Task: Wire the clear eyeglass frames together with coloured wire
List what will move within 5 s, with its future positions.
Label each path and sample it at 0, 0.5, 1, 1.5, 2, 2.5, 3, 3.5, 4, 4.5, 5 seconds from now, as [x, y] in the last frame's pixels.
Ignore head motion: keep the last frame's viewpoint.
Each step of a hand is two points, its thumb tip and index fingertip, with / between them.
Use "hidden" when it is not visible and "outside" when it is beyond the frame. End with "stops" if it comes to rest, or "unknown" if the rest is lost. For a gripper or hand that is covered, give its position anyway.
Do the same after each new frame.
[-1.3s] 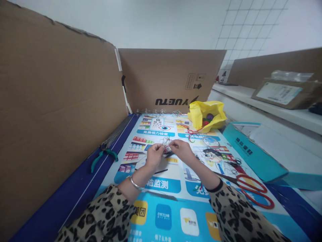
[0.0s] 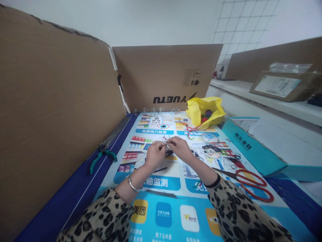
clear eyeglass frames bundle: [166, 145] [164, 146] [163, 149] [166, 151] [166, 154] [164, 152] [164, 152] [166, 152] [165, 153] [164, 151] [165, 149]
left hand: [165, 147]/[168, 147] [159, 148]/[162, 147] [165, 142]/[162, 148] [167, 145]/[166, 147] [162, 149]/[166, 151] [162, 148]/[163, 149] [162, 147]/[161, 146] [162, 146]/[163, 149] [162, 145]/[164, 145] [159, 142]/[163, 142] [157, 141]/[158, 145]
right hand: [170, 144]/[166, 144] [168, 145]/[165, 147] [169, 146]/[167, 148] [170, 146]/[170, 149] [169, 148]/[169, 151] [168, 144]/[165, 146] [167, 149]/[166, 152] [168, 147]/[162, 146] [165, 146]/[162, 147] [168, 145]/[167, 145] [170, 142]/[169, 143]

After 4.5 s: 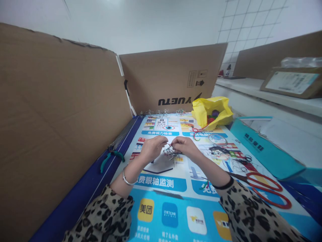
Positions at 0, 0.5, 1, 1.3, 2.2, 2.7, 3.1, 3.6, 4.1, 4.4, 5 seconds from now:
left hand: [164, 143]/[168, 143] [162, 142]/[164, 146] [168, 142]/[167, 146] [167, 142]/[166, 146] [163, 147]/[166, 149] [164, 148]/[166, 150] [166, 146]/[163, 145] [165, 145]/[164, 145] [166, 146]/[164, 147] [160, 142]/[161, 144] [165, 143]/[161, 143]

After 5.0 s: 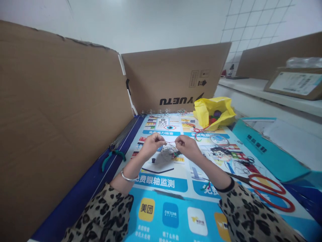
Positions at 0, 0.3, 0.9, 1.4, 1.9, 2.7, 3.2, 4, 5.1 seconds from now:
clear eyeglass frames bundle: [171, 151] [166, 152] [163, 145] [166, 145] [166, 147] [165, 149] [163, 149] [167, 147] [167, 150]
short red wire: [170, 143] [165, 143] hidden hidden [171, 143] [168, 143] [167, 141] stops
left hand: [166, 142]/[163, 143] [164, 139]/[160, 139] [161, 136]/[158, 138] [160, 140]/[159, 139] [162, 151]/[164, 145] [161, 148]/[159, 148] [159, 147]/[157, 147] stops
right hand: [178, 144]/[177, 145] [177, 142]/[175, 143] [167, 155]/[166, 153] [169, 155]/[171, 156] [169, 155]/[168, 153] [170, 155]/[167, 150] [171, 149]/[169, 147] [177, 142]/[173, 138] [178, 146]/[175, 141]

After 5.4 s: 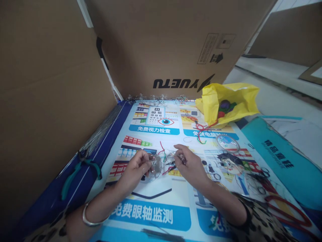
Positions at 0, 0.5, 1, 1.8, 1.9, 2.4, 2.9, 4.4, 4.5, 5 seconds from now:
clear eyeglass frames bundle: [163, 163] [163, 163] [162, 164] [161, 164] [161, 164] [162, 163] [162, 164] [166, 147] [165, 142] [165, 155]
short red wire: [162, 148] [162, 147] [161, 149] [161, 151] [161, 151] [162, 151] [162, 152] [164, 132] [164, 128] [165, 145]
left hand: [152, 162]/[146, 163] [152, 160]/[145, 162] [152, 160]/[146, 162] [152, 159]/[147, 160] [152, 159]/[147, 160] [151, 159]/[150, 159] [149, 159]/[150, 156] [155, 141]/[154, 144] [156, 140]/[156, 143] [165, 165]/[166, 168]
right hand: [178, 157]/[175, 147] [175, 160]/[176, 148] [178, 158]/[176, 153] [177, 156]/[177, 160] [178, 156]/[178, 161] unknown

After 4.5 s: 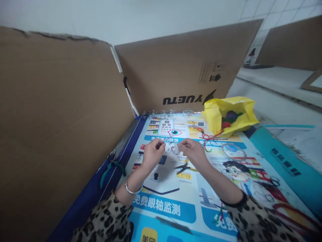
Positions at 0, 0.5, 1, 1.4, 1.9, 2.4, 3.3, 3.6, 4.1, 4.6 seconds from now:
clear eyeglass frames bundle: [172, 148] [172, 158] [172, 160] [169, 159] [168, 158] [168, 156] [170, 160] stops
short red wire: [171, 137] [172, 150] [167, 153] hidden hidden hidden [174, 152] [174, 152] [172, 151] hidden
short yellow wire: hidden hidden hidden hidden hidden [189, 161] [170, 162] stops
left hand: [165, 146]/[165, 149] [172, 166]/[173, 169] [169, 162]/[165, 167] [165, 159]/[161, 160] [166, 160]/[164, 158] [165, 158]/[164, 160] [168, 162]/[170, 165] [169, 163]/[171, 164] [169, 166]/[172, 164] [168, 166]/[170, 167]
right hand: [178, 146]/[178, 149] [176, 165]/[172, 164] [172, 176]/[166, 163] [174, 173]/[169, 171] [221, 186]/[220, 189] [192, 161]/[194, 160] [173, 161]/[169, 162] [174, 163]/[170, 164] [174, 164]/[171, 160] [173, 165]/[169, 160]

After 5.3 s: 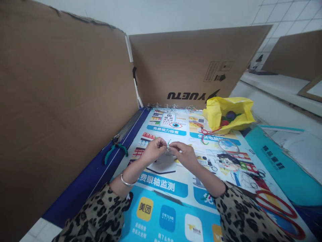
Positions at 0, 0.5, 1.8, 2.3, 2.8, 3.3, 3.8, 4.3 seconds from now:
clear eyeglass frames bundle: [169, 149] [167, 153] [173, 152] [171, 156] [171, 161] [169, 161] [170, 159] [169, 158]
short yellow wire: [168, 145] [166, 147] [172, 145] [171, 150] [173, 153] [171, 151] stops
left hand: [168, 148]/[166, 146] [167, 146]/[164, 147] [170, 147]/[166, 148] [172, 148]/[167, 147] [174, 155]/[171, 155] [171, 151]/[168, 151] [171, 152]/[167, 151] [170, 150]/[165, 148]
right hand: [172, 148]/[169, 146] [170, 151]/[165, 146] [176, 145]/[175, 148] [175, 150]/[176, 153] [174, 152]/[177, 155] [174, 148]/[171, 149] [174, 151]/[172, 153] [174, 151]/[172, 154]

